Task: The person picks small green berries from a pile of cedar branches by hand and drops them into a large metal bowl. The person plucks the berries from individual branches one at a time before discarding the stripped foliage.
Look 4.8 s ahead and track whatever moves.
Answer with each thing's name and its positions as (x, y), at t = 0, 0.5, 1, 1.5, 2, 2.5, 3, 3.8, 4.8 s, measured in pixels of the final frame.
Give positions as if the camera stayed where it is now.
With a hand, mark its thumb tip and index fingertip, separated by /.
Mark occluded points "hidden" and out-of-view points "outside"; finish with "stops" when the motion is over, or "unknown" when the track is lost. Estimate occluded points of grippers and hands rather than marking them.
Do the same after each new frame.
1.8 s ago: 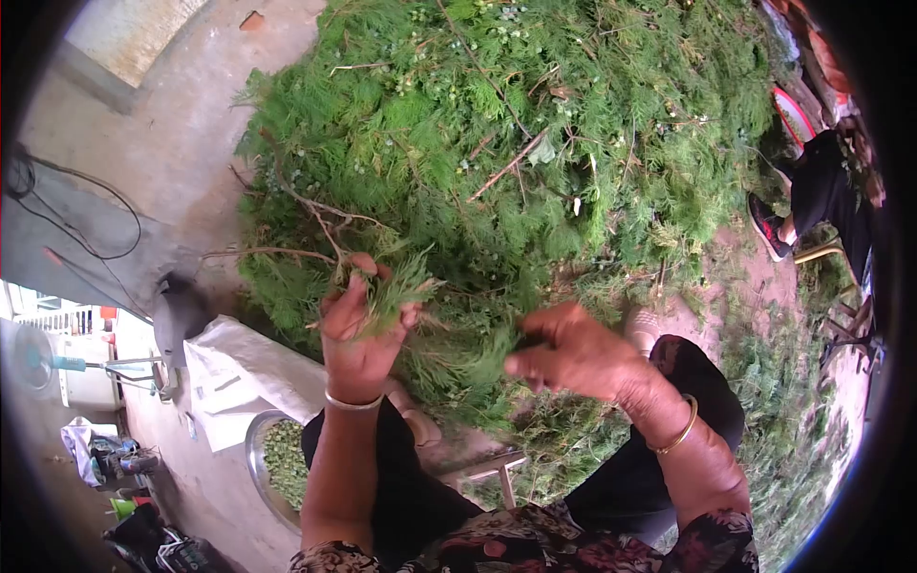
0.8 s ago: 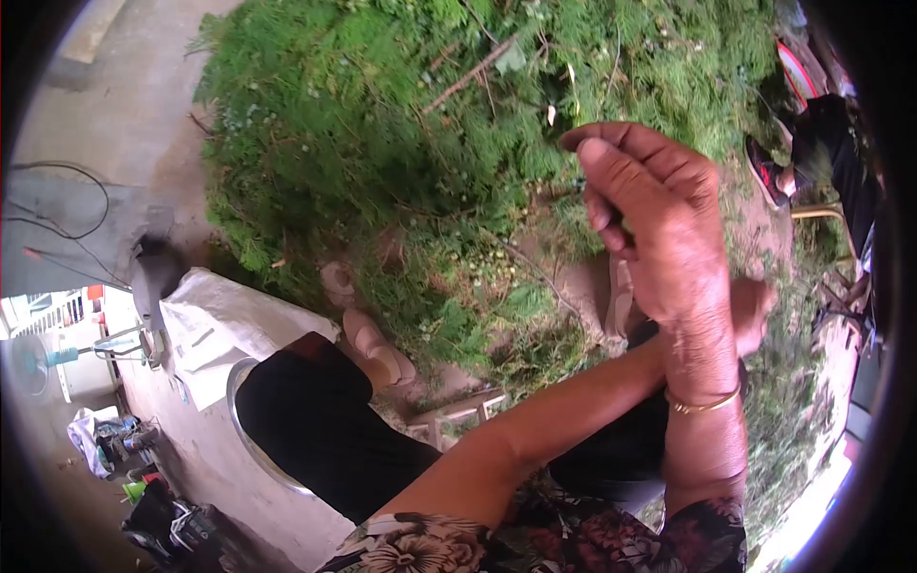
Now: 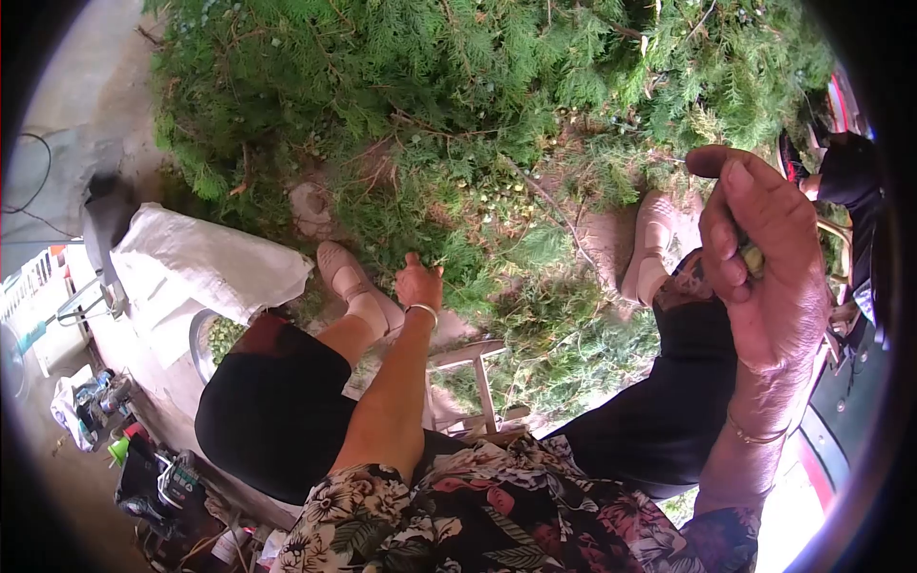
leafy cedar sprig with berries: (415, 241) (461, 209) (586, 152) (511, 177) (493, 149) (513, 215) (522, 221) (480, 229) (490, 188)
handful of green cedar berries: (751, 258) (724, 280) hidden hidden hidden hidden hidden hidden hidden
left hand: (437, 269)/(412, 260) (443, 220)/(445, 205) (563, 239)/(539, 60) (563, 237)/(565, 127) (560, 208)/(550, 188) (623, 305)/(627, 279) (620, 307)/(571, 311) (607, 328)/(574, 302) (624, 311)/(591, 317)
right hand: (734, 155)/(693, 160) (703, 199)/(677, 223) (614, 267)/(608, 287) (554, 319)/(571, 327) (736, 195)/(704, 172) (708, 273)/(650, 206) (611, 329)/(646, 282) (648, 284)/(630, 266) (708, 275)/(661, 260)

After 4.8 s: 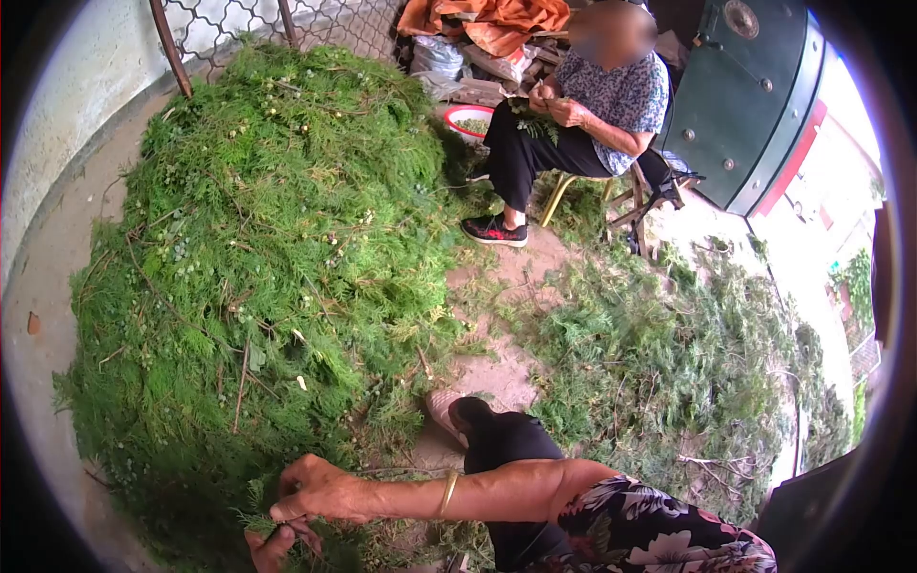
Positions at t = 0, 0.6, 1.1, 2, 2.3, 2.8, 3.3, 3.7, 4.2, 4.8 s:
leafy cedar sprig with berries: (279, 516) (299, 530) (287, 514) (281, 532) (287, 528) (294, 526) (259, 513) (274, 514) (271, 526) outside
left hand: (287, 528)/(304, 533) (312, 536)/(307, 545) (293, 530)/(295, 525) (293, 537)/(296, 530) (302, 544)/(309, 549) (300, 542)/(296, 550) (278, 529)/(288, 525) (305, 520)/(293, 501) (279, 540)/(268, 522) (227, 549)/(227, 534)
right hand: (277, 510)/(286, 510) (293, 502)/(303, 493) (267, 476)/(281, 480) (282, 512)/(296, 515) (285, 505)/(286, 498) (277, 426)/(277, 425) (288, 520)/(282, 503) (289, 514)/(285, 495) (275, 461)/(265, 449) unknown

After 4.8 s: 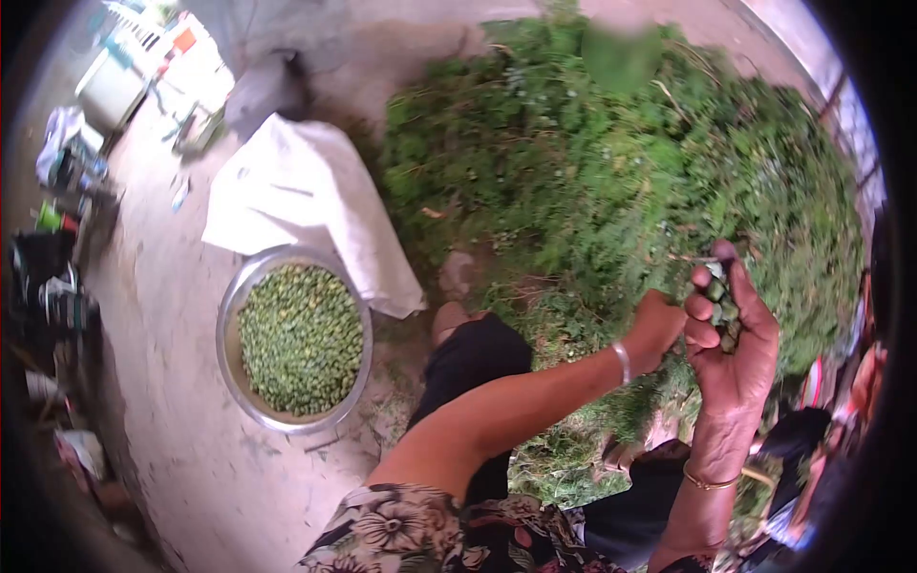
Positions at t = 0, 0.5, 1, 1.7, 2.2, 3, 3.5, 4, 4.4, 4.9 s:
leafy cedar sprig with berries: (652, 358) (650, 327) (658, 341) (684, 351) (712, 348) (729, 340) (726, 346) (752, 351) (716, 327) (724, 335)
left hand: (688, 310)/(681, 300) (672, 290)/(657, 279) (671, 281)/(669, 278) (686, 307)/(689, 320) (711, 351)/(702, 343) (721, 362)/(707, 360) (719, 388)/(710, 388) (689, 377)/(683, 363) (682, 359)/(685, 339) (716, 335)/(717, 333)
right hand: (748, 267)/(717, 260) (189, 248)/(221, 250) (307, 341)/(343, 274) (674, 392)/(673, 383) (705, 374)/(700, 373) (721, 358)/(715, 366) (719, 358)/(711, 362) (754, 355)/(745, 359) (729, 365)/(722, 363) (724, 359)/(721, 356)

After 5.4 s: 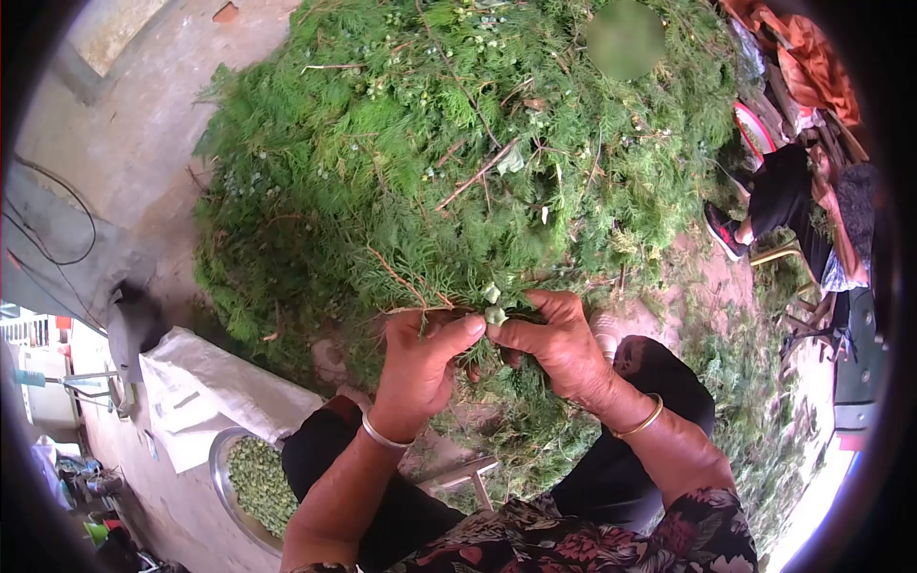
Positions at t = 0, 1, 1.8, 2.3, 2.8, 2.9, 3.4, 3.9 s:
leafy cedar sprig with berries: (473, 304) (496, 293) (505, 290) (504, 283) (510, 295) (511, 287) (503, 288) (502, 301)
handful of green cedar berries: hidden hidden (497, 346) hidden hidden hidden (472, 297) hidden
left hand: (471, 317)/(473, 305) (475, 319)/(487, 304) (490, 342)/(498, 317) (494, 327)/(489, 318) (504, 320)/(501, 323) (486, 314)/(485, 315) (468, 307)/(473, 290) (493, 321)/(492, 287)
right hand: (494, 331)/(493, 323) (509, 308)/(511, 310) (529, 302)/(538, 315) (521, 307)/(531, 311) (520, 323)/(529, 326) (527, 314)/(541, 321) (509, 314)/(539, 325) (517, 335)/(527, 335)

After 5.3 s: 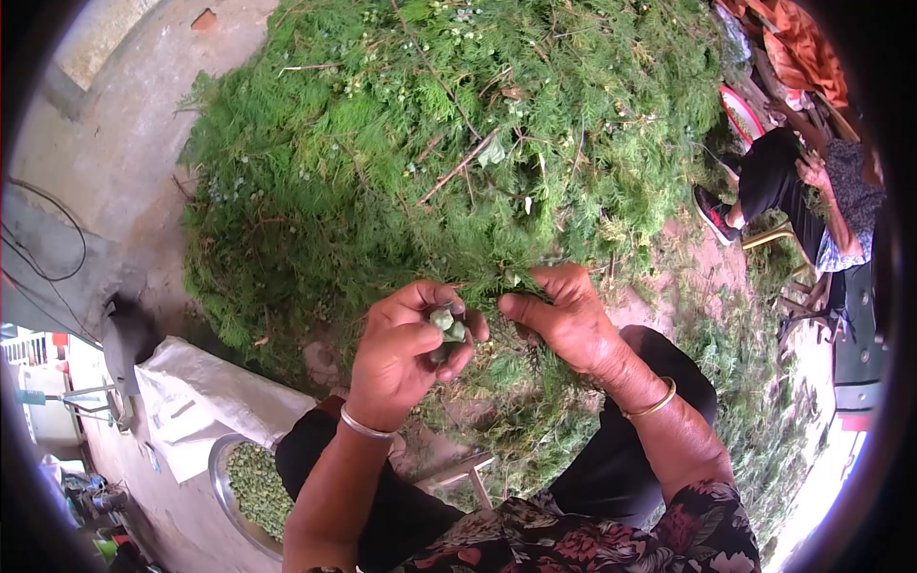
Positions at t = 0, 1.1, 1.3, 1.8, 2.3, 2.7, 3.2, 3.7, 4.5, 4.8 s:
leafy cedar sprig with berries: (504, 294) (475, 303) (473, 293) (492, 305) (478, 296) (480, 303) (452, 329) (429, 348) (465, 333) (461, 323)
handful of green cedar berries: (447, 328) hidden hidden hidden (452, 360) (445, 350) (435, 337) (435, 346) hidden hidden
left hand: (435, 323)/(456, 310) (428, 307)/(435, 301) (441, 317)/(436, 303) (501, 348)/(465, 344) (469, 324)/(462, 326) (457, 317)/(457, 319) (434, 322)/(451, 322) (426, 327)/(447, 318) (414, 335)/(429, 317) (381, 305)/(404, 299)
right hand: (501, 304)/(521, 317) (490, 328)/(500, 325) (494, 333)/(496, 326) (496, 349)/(508, 340) (492, 326)/(503, 324) (492, 321)/(497, 324) (476, 322)/(472, 320) (474, 347)/(499, 333) (501, 308)/(511, 305) (501, 295)/(508, 302)

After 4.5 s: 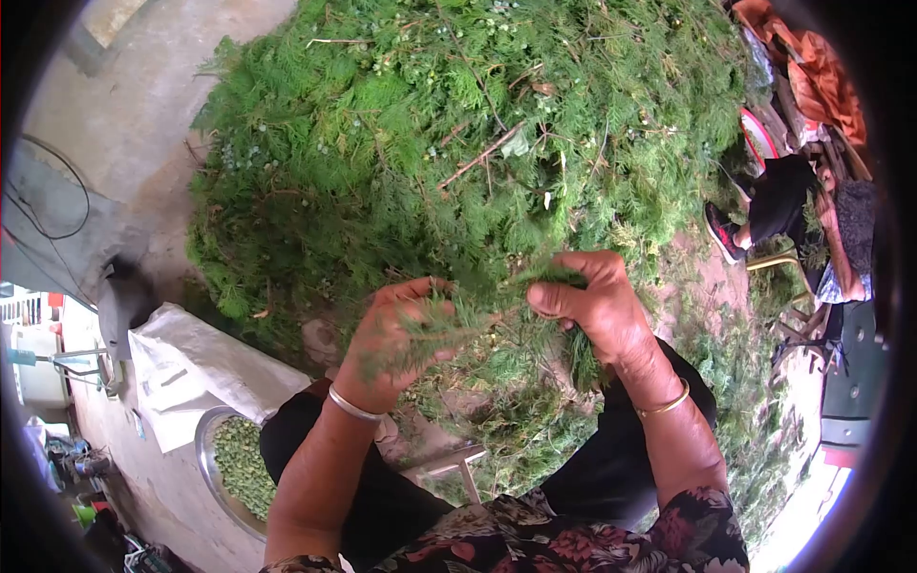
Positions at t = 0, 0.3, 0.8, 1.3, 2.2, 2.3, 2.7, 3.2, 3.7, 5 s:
leafy cedar sprig with berries: (487, 318) (483, 308) (604, 274) (627, 279) hidden hidden hidden hidden hidden hidden
handful of green cedar berries: hidden hidden (423, 301) (439, 299) (430, 391) (434, 377) (441, 350) (440, 321) (449, 329) (316, 310)
left hand: (437, 315)/(450, 299) (405, 282)/(427, 278) (414, 268)/(436, 277) (420, 269)/(452, 268) (390, 331)/(461, 347) (400, 323)/(463, 335) (447, 310)/(467, 310) (421, 281)/(451, 283) (424, 283)/(457, 294) (294, 276)/(323, 274)
right hand: (526, 295)/(535, 294) (527, 282)/(531, 291) (613, 219)/(602, 236) (658, 248)/(636, 247) (502, 403)/(510, 357) (483, 374)/(480, 340) (482, 313)/(485, 312) (474, 331)/(476, 312) (476, 319)/(480, 313) (520, 349)/(509, 331)

